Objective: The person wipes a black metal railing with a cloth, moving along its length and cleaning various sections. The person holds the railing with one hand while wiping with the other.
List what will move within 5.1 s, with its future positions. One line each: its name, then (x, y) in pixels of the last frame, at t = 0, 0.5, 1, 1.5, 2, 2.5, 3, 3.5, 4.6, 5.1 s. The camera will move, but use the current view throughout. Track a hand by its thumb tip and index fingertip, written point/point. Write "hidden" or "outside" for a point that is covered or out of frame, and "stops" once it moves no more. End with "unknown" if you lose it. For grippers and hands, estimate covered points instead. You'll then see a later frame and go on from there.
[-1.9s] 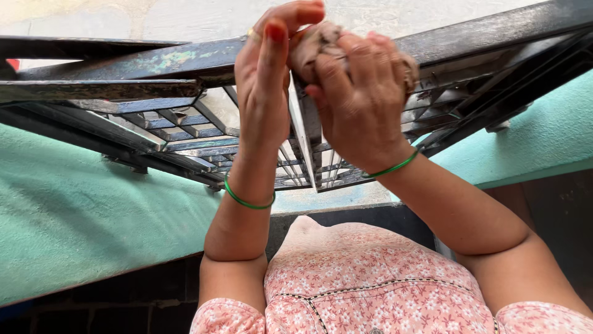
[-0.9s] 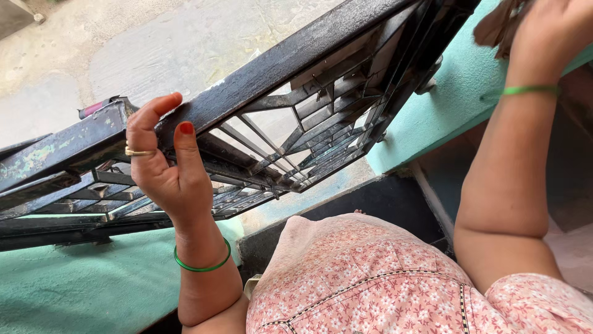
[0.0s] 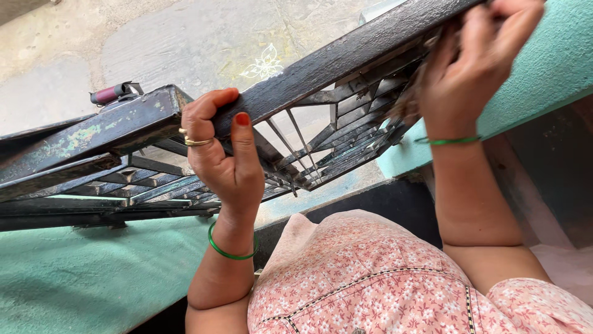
brown cleaning cloth: (415, 88) (314, 131) (496, 52) (418, 93) (255, 162) (335, 139) (361, 128) (282, 165) (363, 148) (346, 153)
black metal railing gate panel: (345, 116) (373, 107) (358, 122) (343, 116) (301, 152) (319, 158) stops
left hand: (242, 111)/(234, 98) (240, 111)/(243, 97) (235, 114)/(236, 97) (235, 125)/(244, 103) (198, 207)/(206, 117) (293, 167)/(264, 138) (331, 153)/(324, 136) (200, 167)/(194, 167) (335, 154)/(341, 129) (337, 155)/(318, 107)
right hand: (453, 25)/(463, 9) (307, 130)/(304, 115) outside/(549, 18) (459, 34)/(469, 33) (244, 161)/(243, 151) (353, 146)/(351, 114) (375, 117)/(380, 85) (390, 174)/(381, 154) (400, 165)/(374, 146) (384, 160)/(380, 147)

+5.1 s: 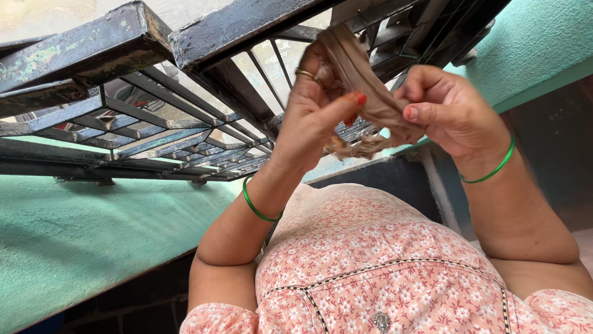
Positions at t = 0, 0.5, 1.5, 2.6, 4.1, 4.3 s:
brown cleaning cloth: (369, 97) (363, 100) (370, 102) (386, 97) hidden (450, 72)
black metal railing gate panel: (357, 70) (357, 70) (357, 70) (357, 70) (396, 71) (390, 70)
left hand: (360, 98)/(343, 41) (344, 112)/(357, 72) (347, 103)/(353, 111) (276, 95)/(289, 107) outside outside
right hand: (412, 107)/(406, 95) (401, 101)/(397, 102) (393, 114)/(391, 94) (489, 64)/(478, 70) unknown

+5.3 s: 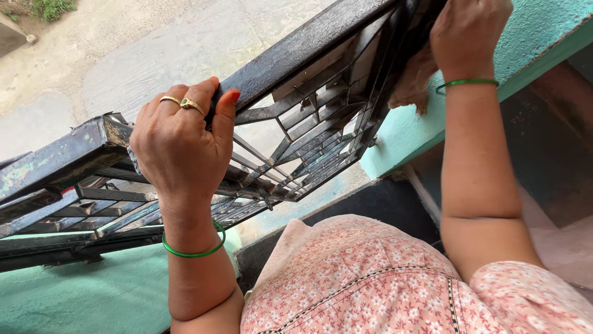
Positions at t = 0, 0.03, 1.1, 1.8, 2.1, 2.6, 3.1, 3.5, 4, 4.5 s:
brown cleaning cloth: hidden hidden (386, 98) (374, 100) (401, 36) (376, 95) (325, 88) (328, 112) (311, 96) (265, 148)
black metal railing gate panel: (313, 125) (313, 124) (318, 108) (304, 114) (285, 121) (279, 122) (269, 138) (271, 136) (261, 142) (272, 142)
left hand: (233, 92)/(212, 87) (232, 92)/(212, 87) (214, 86)/(202, 74) (204, 111)/(194, 97) (185, 130)/(176, 116) (172, 134)/(169, 116) (164, 135)/(164, 118) (162, 133)/(163, 116) (167, 134)/(166, 118) (162, 138)/(164, 119)

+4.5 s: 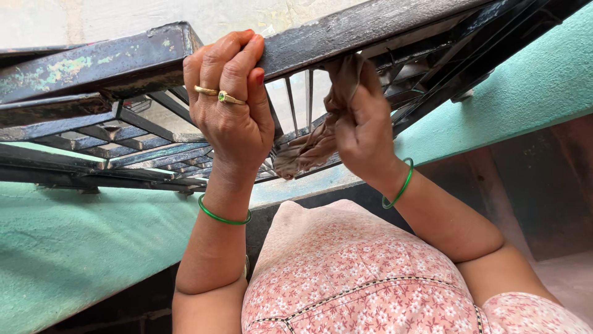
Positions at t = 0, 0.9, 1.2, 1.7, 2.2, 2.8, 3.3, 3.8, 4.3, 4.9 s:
brown cleaning cloth: (334, 111) (332, 125) (322, 115) (323, 110) (311, 136) (310, 132) (312, 123) (312, 158) (271, 117) (287, 142)
black metal railing gate panel: (371, 102) (376, 95) (373, 99) (353, 112) (347, 109) (330, 116) (332, 111) (346, 118) (344, 113) (326, 113)
left hand: (258, 62)/(262, 41) (260, 66)/(261, 48) (271, 65)/(270, 43) (274, 57)/(265, 33) (267, 58)/(257, 37) (269, 63)/(260, 49) (263, 69)/(255, 54) (246, 73)/(248, 57) (246, 71)/(249, 50) (246, 72)/(245, 57)
right hand: (349, 117)/(331, 72) (339, 133)/(321, 118) (329, 129)/(315, 106) (316, 125)/(317, 117) (323, 98)/(324, 87) (323, 149)/(309, 141) (328, 122)/(314, 117) (320, 145)/(307, 135) (266, 139)/(245, 118) (286, 164)/(279, 127)

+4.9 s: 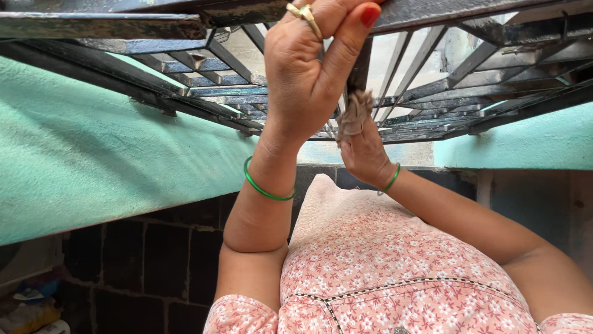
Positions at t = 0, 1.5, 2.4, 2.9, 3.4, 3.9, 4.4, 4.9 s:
brown cleaning cloth: (355, 115) (362, 121) (350, 131) (411, 126) (386, 125) (386, 128) (410, 145) (393, 130)
black metal railing gate panel: (454, 88) (447, 94) (433, 91) (458, 90) (465, 99) (459, 99) (464, 99) (472, 100)
left hand: (374, 13)/outside (371, 29)/(369, 27) (372, 32)/(371, 33) (369, 28)/(366, 31) (377, 35)/(377, 34) (382, 33)/(375, 38) (379, 32)/(376, 34) (395, 32)/(384, 37)
right hand: (345, 138)/(353, 97) (364, 124)/(368, 108) (359, 141)/(367, 126) (417, 137)/(429, 114) (396, 113)/(399, 113) (398, 117)/(409, 119) (423, 127)/(431, 119) (420, 110)/(418, 99)

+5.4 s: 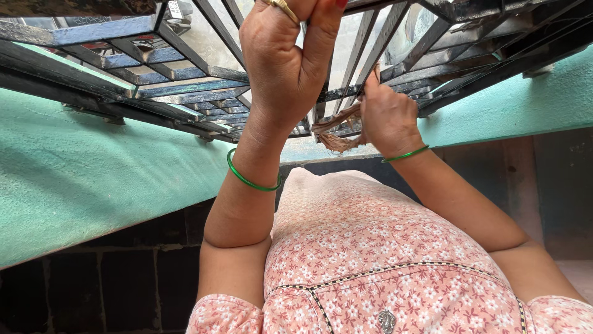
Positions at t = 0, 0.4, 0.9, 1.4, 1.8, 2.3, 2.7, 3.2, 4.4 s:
brown cleaning cloth: (347, 125) (353, 114) (354, 121) (340, 121) (370, 115) (345, 117) (351, 110) (411, 89) (416, 91)
black metal railing gate panel: (424, 65) (422, 62) (418, 63) (418, 65) (423, 61) (432, 62) (440, 57) (461, 56) (477, 51)
left hand: outside/(329, 16) (338, 0)/(321, 22) (336, 7)/(326, 20) (336, 8)/(326, 18) (334, 4)/(323, 24) (332, 0)/(317, 29) outside outside outside
right hand: (366, 95)/(373, 78) (361, 102)/(367, 89) (368, 111)/(363, 88) (359, 115)/(357, 87) (371, 110)/(369, 84) (349, 101)/(351, 72) (362, 122)/(368, 87) (449, 93)/(452, 78) (470, 84)/(475, 61)

